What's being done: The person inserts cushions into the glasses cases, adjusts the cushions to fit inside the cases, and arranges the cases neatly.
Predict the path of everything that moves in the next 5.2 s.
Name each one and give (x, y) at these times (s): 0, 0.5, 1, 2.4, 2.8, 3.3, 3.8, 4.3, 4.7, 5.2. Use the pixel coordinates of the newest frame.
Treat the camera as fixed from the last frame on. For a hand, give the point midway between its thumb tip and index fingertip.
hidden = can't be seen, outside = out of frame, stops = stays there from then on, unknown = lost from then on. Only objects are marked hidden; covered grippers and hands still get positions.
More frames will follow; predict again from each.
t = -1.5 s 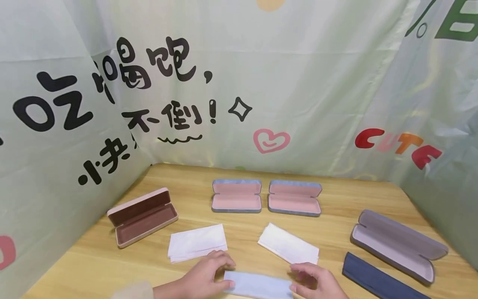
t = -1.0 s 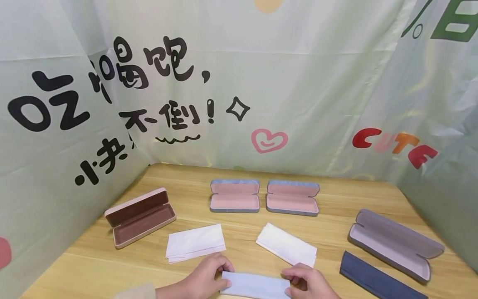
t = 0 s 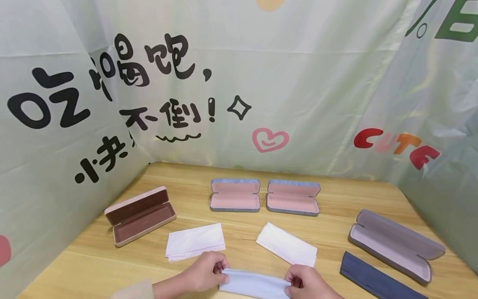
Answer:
light blue folded cloth: (255, 285) (254, 269) (252, 246) (239, 201) (236, 197) (235, 198) stops
left hand: (233, 280) (229, 266) (229, 246) (220, 200) (218, 196) (217, 198) (217, 199) (216, 196) (219, 199) (218, 200)
right hand: (291, 292) (288, 274) (285, 247) (269, 202) (264, 197) (262, 198) (262, 199) (263, 194) (263, 186) (260, 180)

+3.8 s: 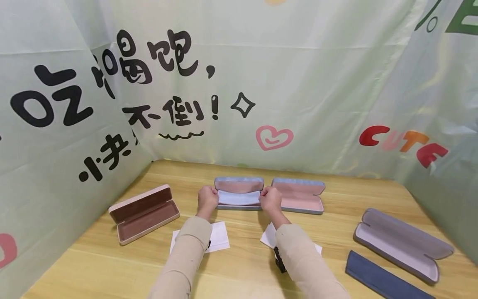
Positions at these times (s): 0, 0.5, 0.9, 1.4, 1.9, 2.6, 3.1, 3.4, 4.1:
right hand: (265, 198) (267, 193) (267, 184) (264, 179) (264, 178) (262, 179) (260, 186) (260, 189) (260, 193)

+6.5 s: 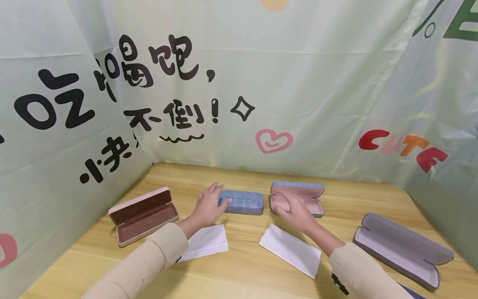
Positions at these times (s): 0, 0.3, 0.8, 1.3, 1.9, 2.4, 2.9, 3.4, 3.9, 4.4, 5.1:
blue glasses case with pink lining: (300, 197) (300, 197) (300, 197) (300, 197) (296, 200) (296, 200) (298, 202) (300, 205) (303, 208) (305, 211) (307, 215)
left hand: (231, 193) (243, 197) (265, 206) (288, 220) (294, 220) (292, 223) (293, 225) unknown
right hand: (277, 199) (291, 206) (304, 214) (310, 217) (311, 219) (311, 224) (314, 224) (317, 227) (320, 233) (322, 238) (324, 243)

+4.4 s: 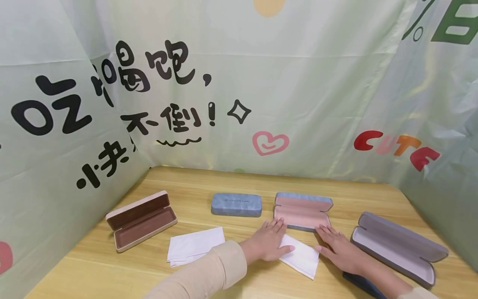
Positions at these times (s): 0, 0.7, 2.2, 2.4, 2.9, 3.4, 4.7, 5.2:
white folded cloth: (298, 257) (298, 257) (291, 251) (291, 251) (292, 253) (295, 248) (305, 221) (305, 218)
left hand: (295, 237) (295, 241) (273, 238) (271, 243) (272, 240) (274, 237) (286, 218) (285, 214)
right hand: (320, 239) (321, 243) (317, 258) (317, 260) (320, 259) (324, 255) (336, 226) (336, 222)

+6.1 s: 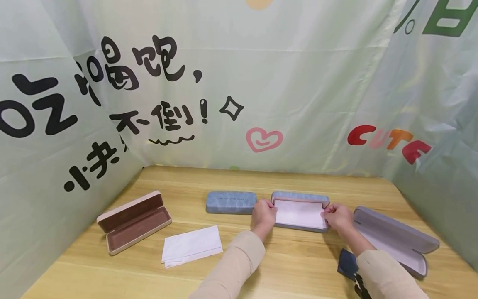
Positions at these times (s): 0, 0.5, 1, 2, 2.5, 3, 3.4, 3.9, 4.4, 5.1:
right hand: (330, 217) (335, 212) (330, 200) (323, 202) (323, 202) (322, 204) (322, 207) (323, 209) (322, 223) (322, 224)

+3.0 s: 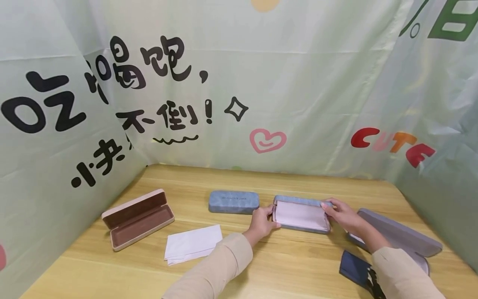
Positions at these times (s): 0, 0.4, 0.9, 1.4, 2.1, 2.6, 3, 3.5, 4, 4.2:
left hand: (282, 216) (283, 217) (283, 218) (282, 215) (281, 216) (281, 216) (281, 216) (273, 217) (260, 222) (255, 224)
right hand: (325, 205) (325, 208) (326, 210) (325, 224) (325, 225) (324, 225) (323, 222) (304, 226) (285, 236) (278, 236)

